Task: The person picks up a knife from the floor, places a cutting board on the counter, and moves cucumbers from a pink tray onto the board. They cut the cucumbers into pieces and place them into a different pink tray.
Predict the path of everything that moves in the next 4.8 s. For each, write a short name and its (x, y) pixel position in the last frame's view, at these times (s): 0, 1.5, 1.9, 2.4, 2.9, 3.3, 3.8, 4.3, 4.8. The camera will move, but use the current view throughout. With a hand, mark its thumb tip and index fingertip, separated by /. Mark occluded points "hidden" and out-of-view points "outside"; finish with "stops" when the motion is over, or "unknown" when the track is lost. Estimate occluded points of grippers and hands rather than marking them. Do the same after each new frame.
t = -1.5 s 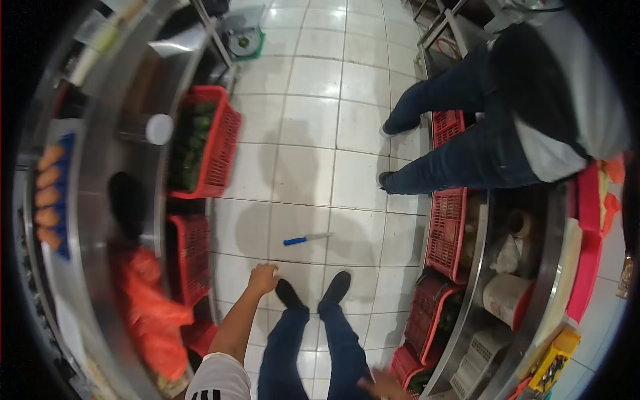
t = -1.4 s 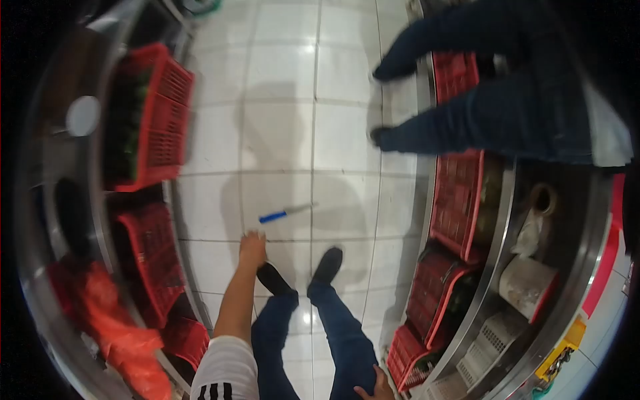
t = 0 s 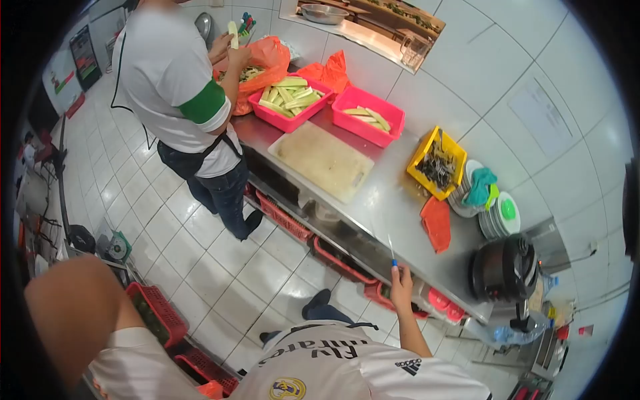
blue-handled knife: (393, 257) (403, 137) (403, 137) (405, 210) (411, 221) (378, 151) (293, 130) (295, 135) (284, 164)
off-white cutting board: (321, 160) (321, 160) (321, 160) (318, 167) (335, 174) (337, 176) (334, 181) stops
left hand: (202, 165)/(233, 62) (351, 39)/(368, 26) (326, 79)/(328, 57) (281, 158)/(267, 144) (301, 181)/(287, 167) (297, 177)/(281, 175) (288, 189)/(286, 189) stops
right hand: (393, 267)/(395, 265) (499, 105)/(506, 95) (433, 150)/(435, 154) (403, 230)/(414, 221) (414, 243)/(419, 236) (375, 173)/(372, 179) (292, 137)/(285, 143) (287, 143)/(283, 148) (277, 158)/(276, 161)

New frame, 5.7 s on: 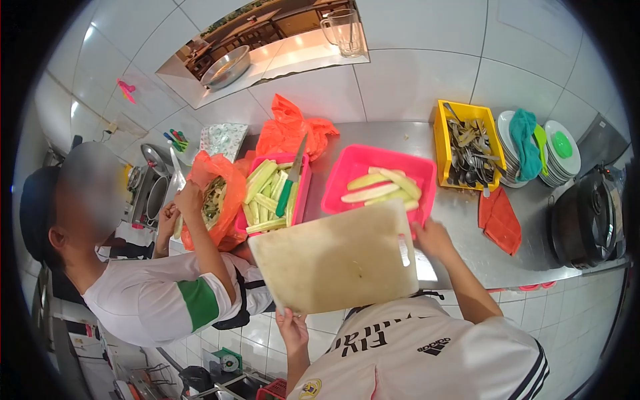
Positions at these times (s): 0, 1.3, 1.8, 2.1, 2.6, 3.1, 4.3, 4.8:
off-white cutting board: (335, 258) (345, 191) (342, 193) (342, 192) (339, 190) (346, 195) (346, 181) (368, 202)
shallow pink tray: (380, 185) (389, 238) stops
bunch of peeled cucumber strips: (384, 188) (366, 232) (366, 231) (365, 227) (362, 230) (404, 231) (319, 205) (323, 202)
left hand: (287, 308)/(284, 296) (331, 241)/(328, 238) (331, 242)/(329, 239) (329, 240)/(327, 237) (324, 238)/(322, 235) (332, 246)/(331, 239) (348, 247)/(325, 232) (369, 260)/(356, 255)
right hand: (413, 222)/(418, 228) (368, 253)/(376, 206) (374, 249)/(370, 210) (371, 239)/(368, 216) (380, 235)/(374, 222) (436, 222)/(419, 211) (339, 225)/(335, 204) (338, 235)/(334, 220)

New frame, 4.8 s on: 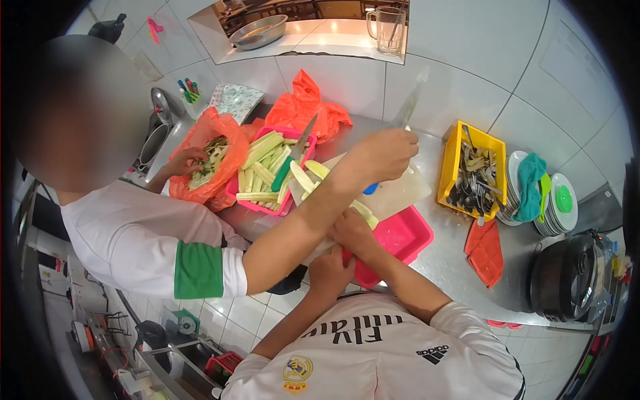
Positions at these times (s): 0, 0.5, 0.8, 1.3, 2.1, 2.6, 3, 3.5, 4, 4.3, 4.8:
shallow pink tray: (391, 243) (391, 243) (391, 243) (391, 243) (391, 243) (391, 243) (388, 241) (406, 238) (408, 244) stops
green-handled knife: (293, 155) (293, 155) (293, 155) (293, 155) (298, 153) (374, 165) (436, 227) (435, 214) (437, 212) (442, 212) (410, 203)
bunch of peeled cucumber strips: (322, 187) (341, 201) (341, 201) (327, 194) (318, 209) stops
thick peeled cucumber strip: hidden hidden (311, 242) (305, 193) (274, 227) (283, 201) (388, 194) (393, 199) (386, 211) stops
left hand: (352, 256)/(341, 248) (364, 261)/(361, 245) (317, 252)/(316, 244) (322, 225)/(297, 205) (272, 226)/(275, 223) (288, 199)/(281, 189) (371, 204)/(391, 193) (394, 232)/(397, 203) (378, 246)/(389, 221) (387, 238)/(389, 211) (386, 220)/(391, 197)
right hand: (328, 223)/(328, 207) (352, 236)/(350, 228) (386, 177)/(390, 165) (354, 196)/(352, 183) (270, 177)/(281, 176) (372, 189)/(373, 170) (422, 243)/(430, 241) (434, 236)/(443, 235) (440, 234)/(449, 232) (437, 221)/(445, 224) (413, 221)/(425, 224)

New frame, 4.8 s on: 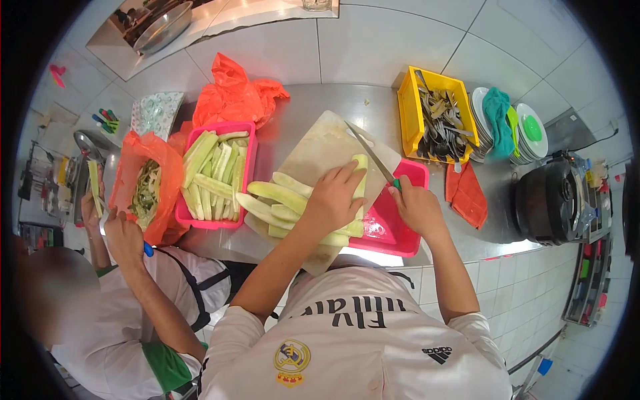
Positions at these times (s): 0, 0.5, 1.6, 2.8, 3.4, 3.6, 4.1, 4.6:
green-handled knife: (381, 168) (378, 160) (363, 159) (370, 168) (372, 165) (365, 168) (374, 184) (362, 173)
left hand: (363, 198)/(362, 171) (355, 207)/(352, 187) (354, 206)/(352, 187) (355, 208)/(353, 192) (356, 210)/(354, 195) (356, 209)/(354, 195) (354, 207)/(354, 193) (355, 208)/(353, 199)
right hand: (392, 189)/(405, 188) (388, 182)/(403, 177) (375, 183)/(389, 181) (380, 191)/(394, 188) (385, 192)/(399, 187) (376, 193)/(391, 190) (376, 202)/(392, 199) (370, 202)/(386, 201)

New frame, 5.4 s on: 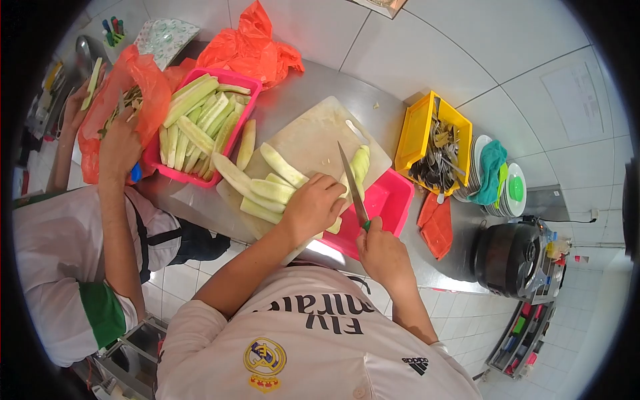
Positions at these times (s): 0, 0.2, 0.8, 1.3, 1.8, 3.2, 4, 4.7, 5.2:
green-handled knife: (357, 200) (359, 201) (355, 195) (351, 201) (350, 201) (429, 220) (439, 228) (443, 232) (438, 226)
left hand: (341, 203)/(342, 191) (339, 204)/(341, 195) (334, 204)/(339, 197) (335, 205)/(336, 201) (335, 204)/(337, 200) (349, 214)/(351, 196) (370, 230)/(372, 223) (378, 223)/(373, 218) (376, 217)/(373, 216)
right hand: (362, 232)/(375, 234) (364, 235)/(377, 236) (357, 222)/(369, 221) (357, 234)/(369, 239) (353, 231)/(364, 234) (428, 244)/(425, 248) (435, 253)/(429, 255) (443, 254)/(439, 259) (441, 251)/(435, 251)

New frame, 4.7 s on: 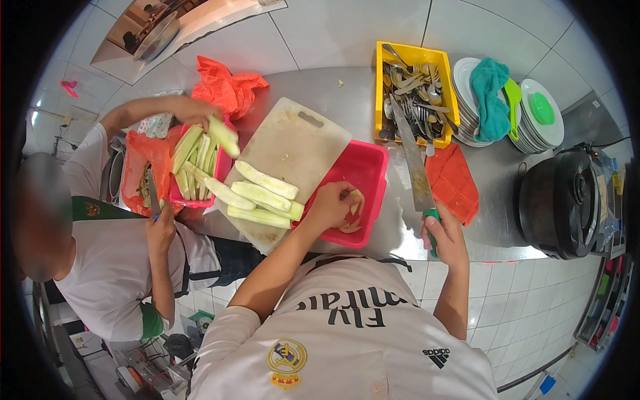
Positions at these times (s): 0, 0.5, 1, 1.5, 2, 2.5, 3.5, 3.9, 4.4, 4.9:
green-handled knife: (421, 188) (416, 183) (403, 176) (343, 171) (323, 153) (303, 144) (305, 147) (305, 147) (310, 145) (313, 146)
bunch of peeled cucumber strips: (260, 196) (260, 196) (260, 196) (260, 196) (260, 196) (260, 196) (274, 200) (279, 198) (279, 187) (261, 150)
thin peeled cucumber strip: hidden (267, 179) (267, 179) (284, 150) (289, 164) (291, 161) stops
left hand: (357, 199)/(353, 195) (355, 192)/(353, 193) (333, 190)/(332, 167) (282, 159)/(278, 149) (288, 169)/(286, 151) (295, 174)/(292, 152) (236, 210)/(255, 171) (249, 208)/(265, 176) (254, 198)/(260, 178) (230, 160)/(228, 136)
right hand: (427, 216)/(428, 224) (426, 213)/(423, 215) (417, 205)/(418, 208) (363, 198)/(372, 196) (330, 175)/(344, 176) (316, 162)/(331, 160) (320, 167)/(334, 164) (321, 168)/(334, 163) (326, 166)/(336, 158) (328, 169)/(339, 163)

